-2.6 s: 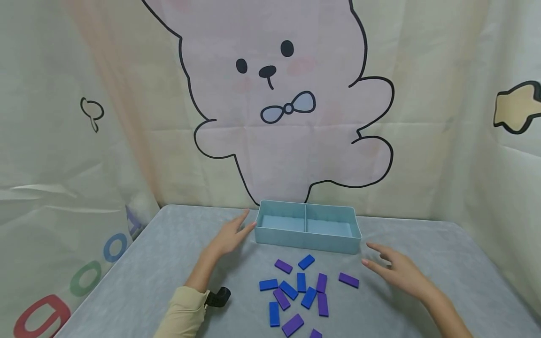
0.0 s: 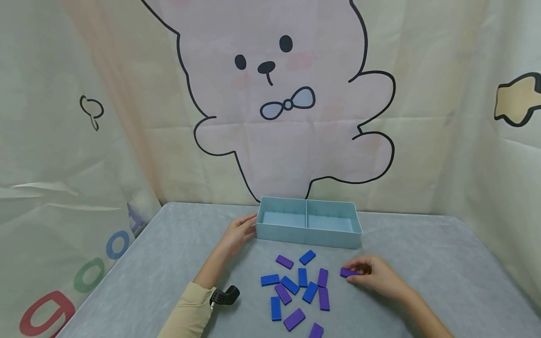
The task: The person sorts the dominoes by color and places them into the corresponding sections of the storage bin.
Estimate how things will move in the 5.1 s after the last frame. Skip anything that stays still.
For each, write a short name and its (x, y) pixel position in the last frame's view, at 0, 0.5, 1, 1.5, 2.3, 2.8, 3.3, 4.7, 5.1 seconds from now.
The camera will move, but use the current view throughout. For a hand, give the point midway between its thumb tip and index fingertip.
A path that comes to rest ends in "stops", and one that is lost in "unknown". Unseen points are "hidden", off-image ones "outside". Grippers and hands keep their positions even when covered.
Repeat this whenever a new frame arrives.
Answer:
purple domino: (350, 273) (350, 269) (350, 265) (344, 253) (331, 235) (323, 225) (313, 216) (293, 194) (289, 192)
right hand: (350, 276) (352, 273) (350, 267) (345, 257) (332, 238) (323, 228) (314, 219) (295, 196) (292, 194)

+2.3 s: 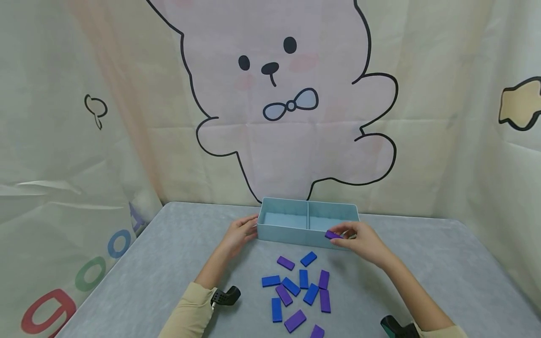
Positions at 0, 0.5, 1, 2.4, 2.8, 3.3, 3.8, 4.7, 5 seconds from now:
purple domino: (333, 236) (325, 226) (315, 217) (295, 194) (292, 192) (289, 218) stops
right hand: (334, 239) (326, 229) (317, 220) (297, 197) (294, 195) (296, 190) (300, 197) (312, 205) (314, 213)

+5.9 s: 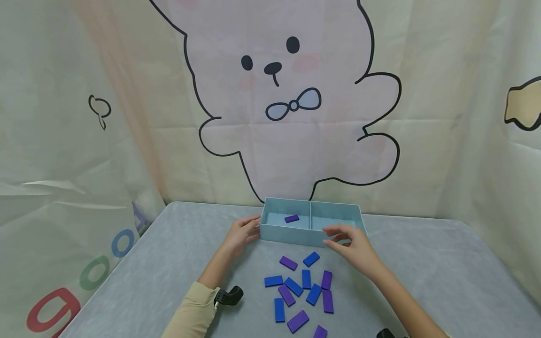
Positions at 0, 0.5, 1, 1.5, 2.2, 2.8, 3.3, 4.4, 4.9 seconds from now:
purple domino: (326, 280) (326, 280) (326, 280) (326, 280) (327, 279) (329, 277) (329, 277) (330, 274) (330, 269)
right hand: (327, 238) (332, 251) (331, 263) (331, 275) (328, 281) (329, 279) (330, 279) (332, 277) (332, 271)

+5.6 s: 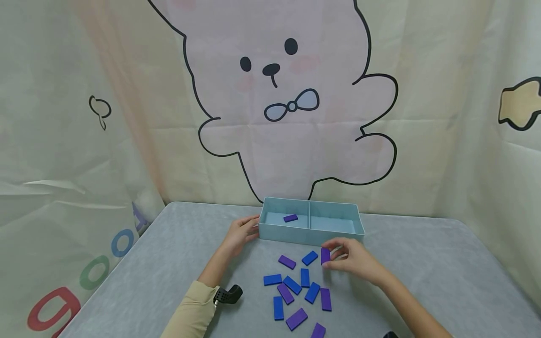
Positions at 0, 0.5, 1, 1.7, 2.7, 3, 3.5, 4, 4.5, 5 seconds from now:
purple domino: (325, 256) (322, 247) (315, 237) (307, 223) (301, 205) (299, 201) (300, 195) (297, 224) stops
right hand: (327, 259) (323, 251) (316, 240) (308, 226) (303, 207) (300, 203) (302, 197) (301, 193) (306, 197) (309, 205)

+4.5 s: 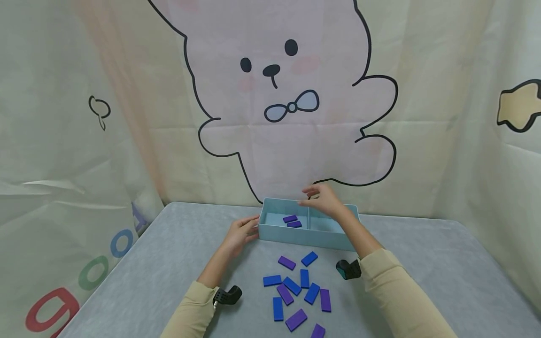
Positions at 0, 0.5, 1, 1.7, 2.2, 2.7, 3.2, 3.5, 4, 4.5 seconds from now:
right hand: (305, 198) (308, 206) (310, 217) (316, 235) (322, 254) (325, 274) (324, 287) (325, 293) (324, 300) (325, 300)

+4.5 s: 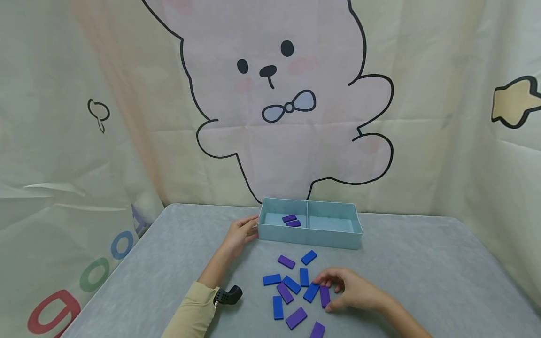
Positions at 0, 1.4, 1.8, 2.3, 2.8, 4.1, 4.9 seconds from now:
purple domino: (325, 297) (324, 281) (324, 275) (322, 266) (319, 255) (310, 225) (300, 210)
right hand: (323, 298) (323, 286) (322, 280) (320, 270) (317, 258) (308, 228) (300, 213)

